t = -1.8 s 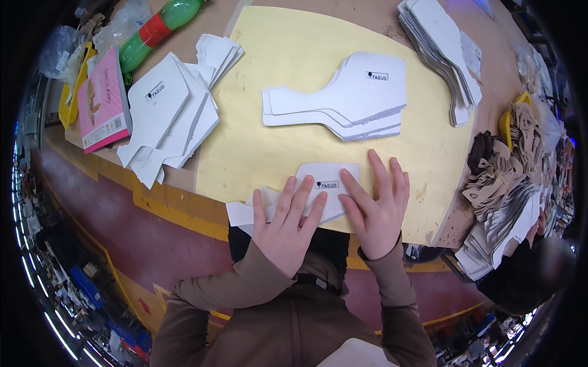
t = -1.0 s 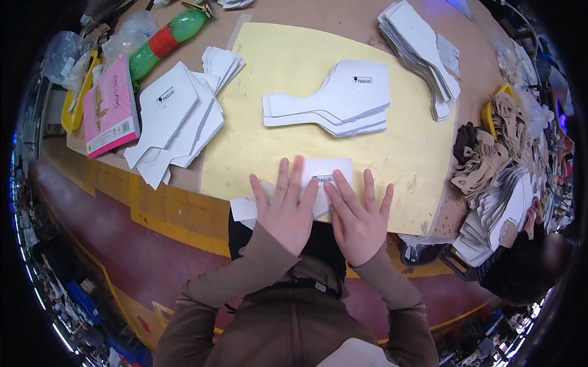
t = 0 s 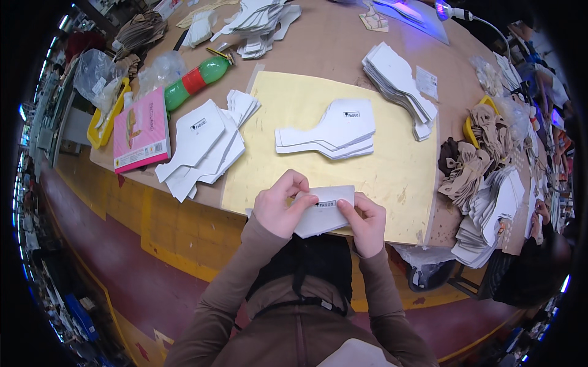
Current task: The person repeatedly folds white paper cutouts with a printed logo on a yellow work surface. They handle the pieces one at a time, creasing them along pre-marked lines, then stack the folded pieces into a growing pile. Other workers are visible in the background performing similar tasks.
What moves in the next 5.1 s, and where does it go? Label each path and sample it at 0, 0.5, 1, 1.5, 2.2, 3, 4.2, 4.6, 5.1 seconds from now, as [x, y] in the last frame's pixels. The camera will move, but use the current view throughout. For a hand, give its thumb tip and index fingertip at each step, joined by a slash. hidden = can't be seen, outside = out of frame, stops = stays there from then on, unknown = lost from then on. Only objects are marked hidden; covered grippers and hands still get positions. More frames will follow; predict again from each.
white logo cutout with loose backing: [320, 211] [327, 193] [327, 191] [324, 201] [314, 198] [313, 201] [302, 197] [303, 194] [318, 203]
left hand: [312, 197]/[303, 189] [280, 184]/[282, 168] [316, 163]/[311, 145] [315, 162]/[318, 155] [247, 198]/[236, 185] [295, 201]/[308, 191] [339, 204]/[351, 196] [342, 205]/[352, 197] [307, 208]/[317, 198]
right hand: [336, 206]/[334, 199] [324, 246]/[323, 227] [344, 171]/[352, 145] [335, 186]/[338, 162] [353, 209]/[351, 198] [346, 221]/[350, 210] [348, 232]/[348, 226] [345, 224]/[351, 220] [346, 213]/[347, 202]

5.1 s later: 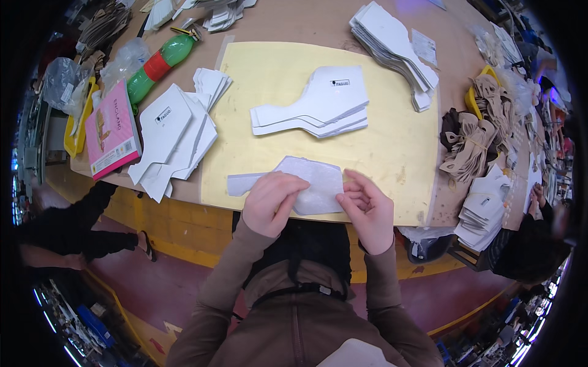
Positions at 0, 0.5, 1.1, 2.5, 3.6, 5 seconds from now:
white logo cutout with loose backing: [308, 185] [304, 184] [304, 184] [306, 172] [158, 141] [158, 141]
white logo cutout: [324, 97] [324, 97] [324, 97] [324, 97] [324, 97] [313, 198]
left hand: [295, 194]/[306, 183] [306, 216]/[308, 197] [306, 221]/[304, 216] [314, 221]/[322, 190] [117, 131]/[109, 118] [303, 215]/[314, 198]
right hand: [339, 196]/[340, 183] [338, 200]/[334, 176] [343, 199]/[336, 174] [334, 174]/[344, 143] [364, 135]/[369, 109] [344, 209]/[333, 194]

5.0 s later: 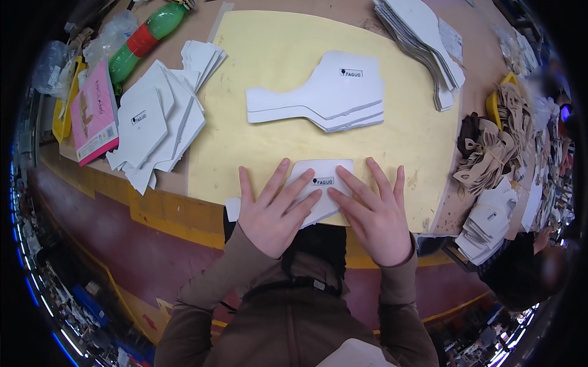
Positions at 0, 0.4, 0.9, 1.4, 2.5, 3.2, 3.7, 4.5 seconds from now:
white logo cutout: [312, 192] [313, 191] [310, 191] [243, 181] [138, 119] [138, 119] [138, 119] hidden
white logo cutout: [334, 90] [334, 90] [334, 90] [334, 90] [314, 176] [313, 176] [187, 143] [148, 118]
white logo cutout: hidden hidden hidden hidden [336, 99] [336, 99] [334, 99] [316, 179]
left hand: [301, 212]/[314, 195] [304, 212]/[317, 193] [284, 206]/[266, 162] [206, 173]/[196, 157] [282, 202]/[309, 180] [293, 196]/[307, 168] [155, 168]/[154, 140] [283, 199]/[313, 181]
right hand: [346, 209]/[336, 192] [346, 209]/[335, 192] [380, 204]/[373, 186] [375, 119]/[384, 88] [338, 204]/[331, 178] [341, 197]/[336, 173] [372, 90]/[384, 67] [342, 207]/[332, 192]

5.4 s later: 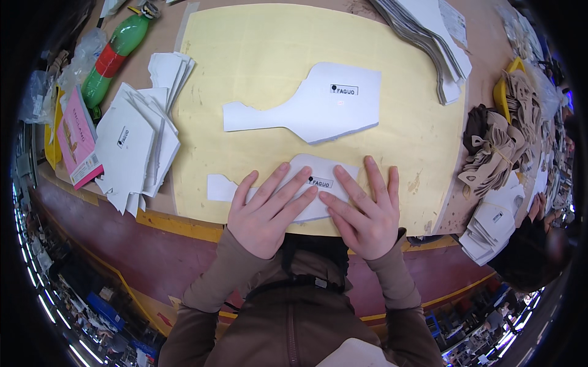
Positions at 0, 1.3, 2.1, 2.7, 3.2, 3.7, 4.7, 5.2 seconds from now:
white logo cutout: [308, 189] [130, 155] stops
white cutout with label window: [326, 106] [312, 188] [315, 188] [314, 187] [314, 187] [314, 186] [271, 186] [288, 177]
small FAGUO logo label: [345, 90] [322, 177] [323, 181] [323, 176] [324, 177] [323, 175] hidden hidden
left hand: [274, 212]/[311, 188] [284, 213]/[304, 194] [290, 214]/[316, 190] [290, 210]/[308, 185] [291, 212]/[307, 184] [294, 210]/[306, 184] [309, 209]/[321, 212] [341, 206]/[346, 201]
right hand: [334, 208]/[323, 193] [348, 199]/[341, 172] [339, 209]/[333, 189] [339, 208]/[332, 190] unknown

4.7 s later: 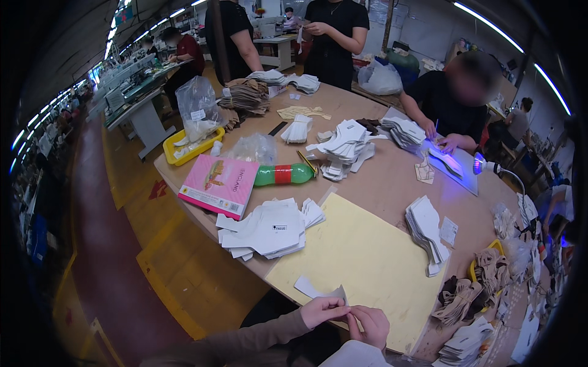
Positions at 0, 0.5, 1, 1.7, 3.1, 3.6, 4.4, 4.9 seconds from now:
white cutout with label window: [326, 294] [333, 297] [341, 301] [354, 311] [339, 290] [348, 303] [350, 313] [337, 276]
left hand: [346, 307]/[349, 314] [359, 316]/[361, 318] [359, 323]/[355, 323] [345, 327]/[343, 327] [327, 317]/[329, 310] [325, 320]/[327, 315] [319, 322]/[318, 318] [310, 282]/[313, 281]
right hand: [349, 315]/[352, 310] [363, 320]/[366, 319] [372, 312]/[375, 312] [371, 310]/[368, 311] [341, 314]/[343, 307] [374, 301]/[377, 298] [410, 298]/[410, 298] outside

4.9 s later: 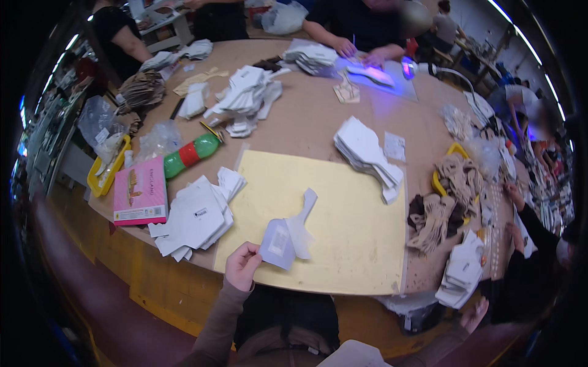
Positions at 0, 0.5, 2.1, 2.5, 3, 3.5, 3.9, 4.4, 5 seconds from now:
white cutout with label window: [284, 239] [292, 232] [294, 247] [281, 240] [305, 252] [274, 269] [225, 318] [296, 306] [315, 294]
small FAGUO logo label: hidden hidden hidden hidden [317, 267] [377, 230] [305, 268] [314, 253] [314, 253]
left hand: [259, 256]/[261, 253] [274, 247]/[272, 240] [297, 283]/[296, 275] [298, 281]/[296, 275] [298, 286]/[295, 282] [262, 292]/[265, 288] [215, 331]/[208, 321] [296, 303]/[298, 294] [287, 295]/[291, 300]
right hand: [482, 306]/[485, 298] [391, 282]/[393, 278] [309, 278]/[307, 271] [305, 274]/[308, 266] [324, 264]/[319, 263] [380, 236]/[368, 235] [320, 259]/[316, 263] [317, 289]/[313, 272] [340, 275]/[335, 271]

